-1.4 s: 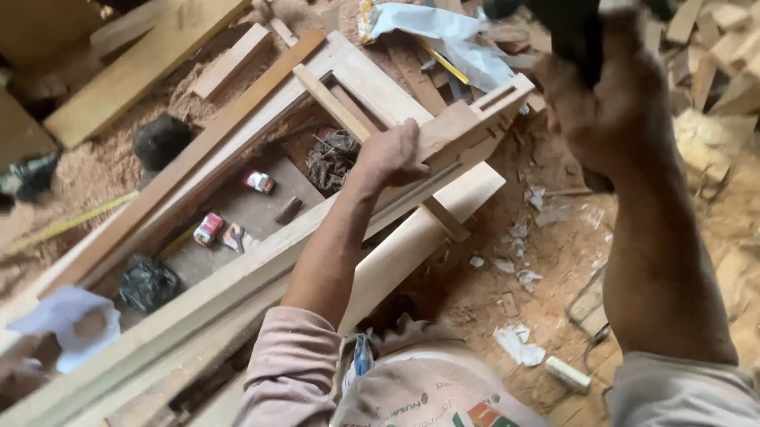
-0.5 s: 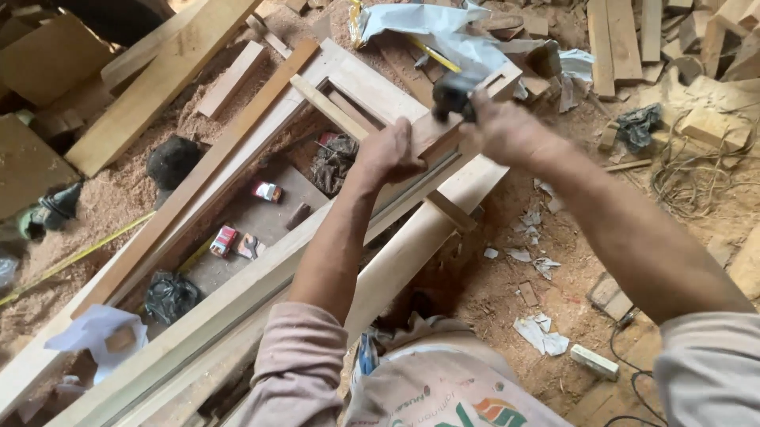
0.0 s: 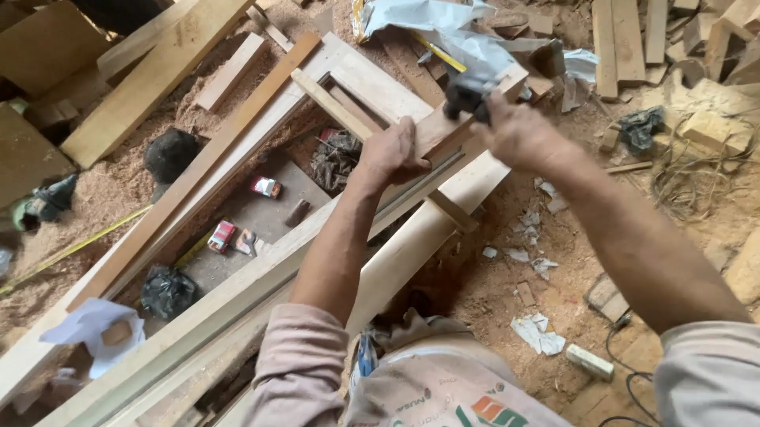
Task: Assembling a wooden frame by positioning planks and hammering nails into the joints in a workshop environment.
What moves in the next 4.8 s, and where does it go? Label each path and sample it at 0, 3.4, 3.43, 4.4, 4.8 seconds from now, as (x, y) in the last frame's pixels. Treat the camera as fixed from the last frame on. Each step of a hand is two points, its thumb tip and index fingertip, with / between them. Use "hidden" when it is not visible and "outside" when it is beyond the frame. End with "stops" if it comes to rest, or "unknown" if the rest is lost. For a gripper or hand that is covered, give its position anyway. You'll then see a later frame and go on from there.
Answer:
black claw hammer: (477, 102) outside outside outside outside
short wooden block: (435, 130) outside outside outside outside
left hand: (428, 168)/(408, 145) outside outside outside outside

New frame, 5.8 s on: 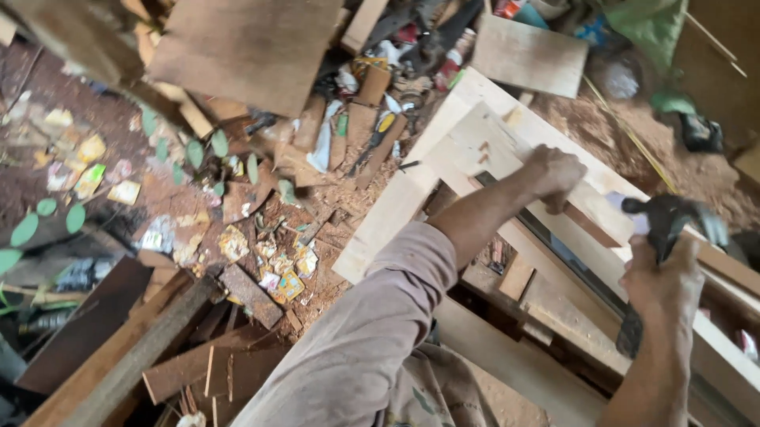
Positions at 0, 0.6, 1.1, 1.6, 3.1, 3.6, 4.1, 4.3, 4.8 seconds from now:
black claw hammer: (655, 247) (639, 250) (662, 248) (645, 248) outside outside outside outside outside
short wooden block: (588, 211) (586, 206) (590, 215) (591, 210) outside outside outside outside outside
left hand: (549, 206)/(562, 190) (553, 212)/(572, 183) (546, 186)/(555, 186) (545, 195)/(557, 194) (758, 416)/(758, 383) outside outside outside outside
right hand: (646, 238)/(667, 239) (631, 244)/(659, 241) (646, 234)/(673, 229) (629, 232)/(652, 232) outside unknown

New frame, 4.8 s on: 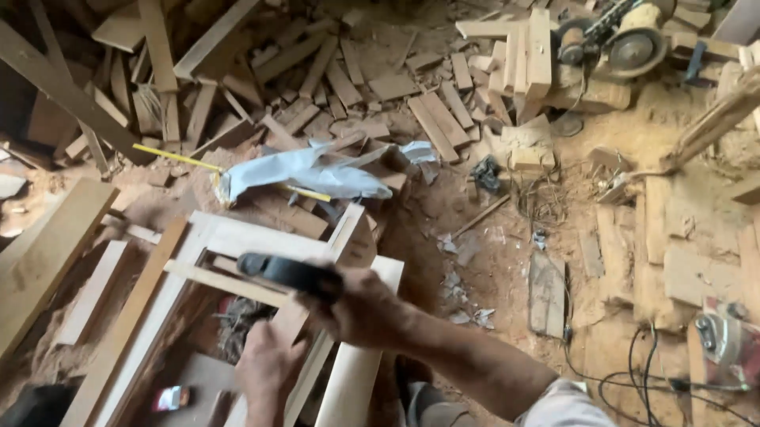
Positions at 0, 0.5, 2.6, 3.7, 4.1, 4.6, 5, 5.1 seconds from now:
black claw hammer: (303, 278) (312, 271) hidden hidden (390, 218) (376, 218) stops
short wooden block: (289, 323) (287, 317) (144, 395) (208, 401) (181, 407) outside outside outside
narrow wooden frame with glass pane: (303, 385) (303, 385) outside outside outside outside stops
left hand: (308, 330)/(273, 333) (307, 331)/(272, 338) (149, 410)/(145, 424) (209, 416)/outside (189, 418)/outside outside outside outside
right hand: (305, 296)/(300, 278) (318, 274)/(322, 275) unknown

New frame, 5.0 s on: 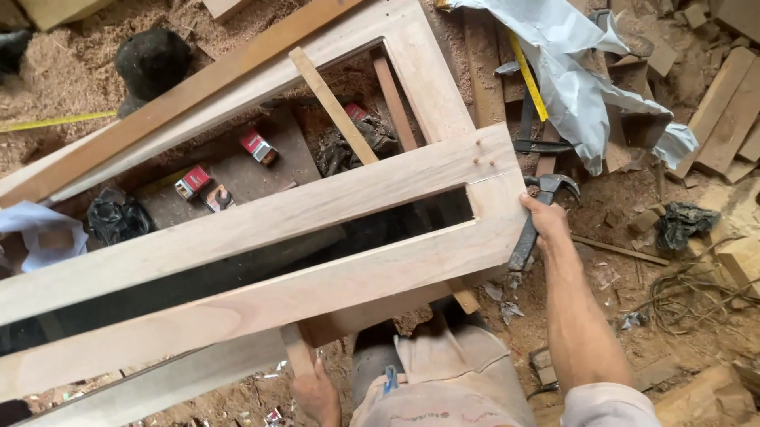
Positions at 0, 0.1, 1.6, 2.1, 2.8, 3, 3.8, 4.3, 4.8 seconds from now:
black claw hammer: (537, 213) (539, 212) (579, 221) (568, 206) (563, 202) (566, 206) (576, 249) stops
short wooden block: (299, 350) (299, 345) (317, 342) stops
narrow wooden frame with glass pane: (220, 273) (221, 275) (269, 260) stops
left hand: (320, 357)/(318, 378) (321, 351)/(320, 370) (492, 212)/(466, 196) (489, 203)/(465, 189) (490, 203)/(467, 189) (489, 201)/(466, 184) (522, 195)/(511, 172) (529, 189)/(522, 166) (503, 197)/(486, 176)
right hand: (521, 198)/(525, 207) (521, 199)/(526, 208) (562, 209)/(571, 212) (561, 188)/(558, 187) (550, 188)/(553, 193) (556, 192)/(561, 197) (565, 234)/(570, 237) (562, 239)/(568, 242) (559, 238)/(564, 238)

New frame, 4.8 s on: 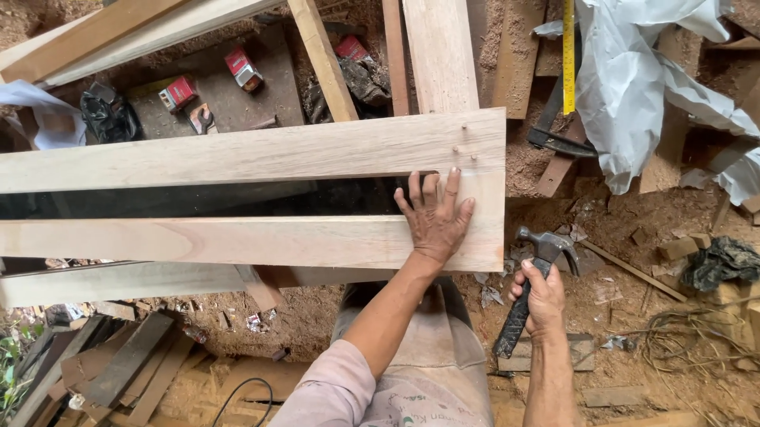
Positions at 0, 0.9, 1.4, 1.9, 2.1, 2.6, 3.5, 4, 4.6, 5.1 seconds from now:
black claw hammer: (532, 282) (533, 204) (500, 185) (547, 219) (528, 249) (524, 249) (521, 261) (514, 261) (517, 232) (508, 283)
narrow wooden frame with glass pane: (208, 199) (208, 199) (208, 199) (208, 199) (199, 207) (196, 202) (209, 208) (208, 207) (202, 189) (210, 184)
thin pale wooden stick: (344, 113) (344, 113) (344, 113) (344, 113) (344, 113) (353, 114) (471, 107) (478, 103) (475, 66) (476, 71)
left hand: (471, 199)/(458, 171) (476, 216)/(444, 177) (477, 214)/(446, 175) (441, 201)/(412, 168) (366, 134)/(328, 113) (358, 93)/(342, 91) (486, 74)/(478, 83) (485, 77)/(447, 105) (425, 69)/(400, 98) (431, 65)/(401, 94)
right hand: (523, 261)/(531, 263) (528, 213)/(533, 192) (497, 194)/(498, 176) (516, 211)/(531, 216) (514, 227)/(521, 234) (505, 236)/(517, 237) (502, 247)/(515, 247) (496, 245)/(501, 244) (496, 218)/(510, 218) (484, 274)/(503, 273)

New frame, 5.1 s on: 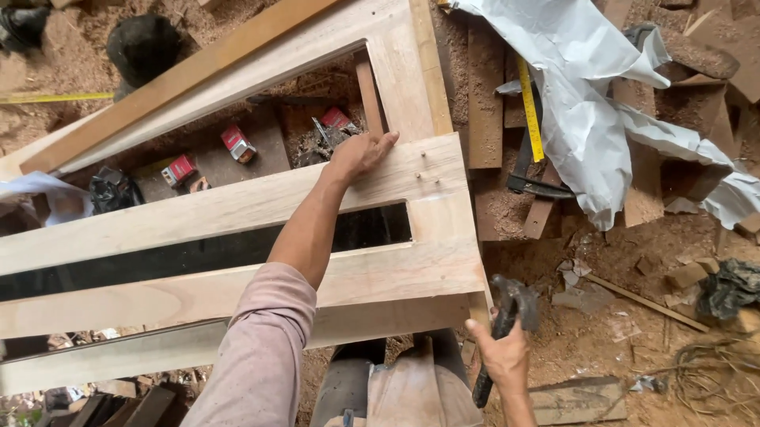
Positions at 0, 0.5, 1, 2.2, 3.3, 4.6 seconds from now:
black claw hammer: (501, 330) (493, 334) (519, 314) (482, 207) (475, 207) (451, 194)
narrow wooden frame with glass pane: (196, 255) (190, 260) (174, 250) stops
left hand: (397, 129)/(374, 156) (457, 135)/(423, 150) (404, 122)/(401, 132) (398, 148)/(380, 156) (398, 148)/(379, 156) (391, 146)/(380, 154)
right hand: (475, 322)/(495, 319) (468, 322)/(512, 304) (497, 309)/(508, 297) (475, 221)/(468, 201) (470, 223)/(464, 203) (460, 212)/(450, 185)

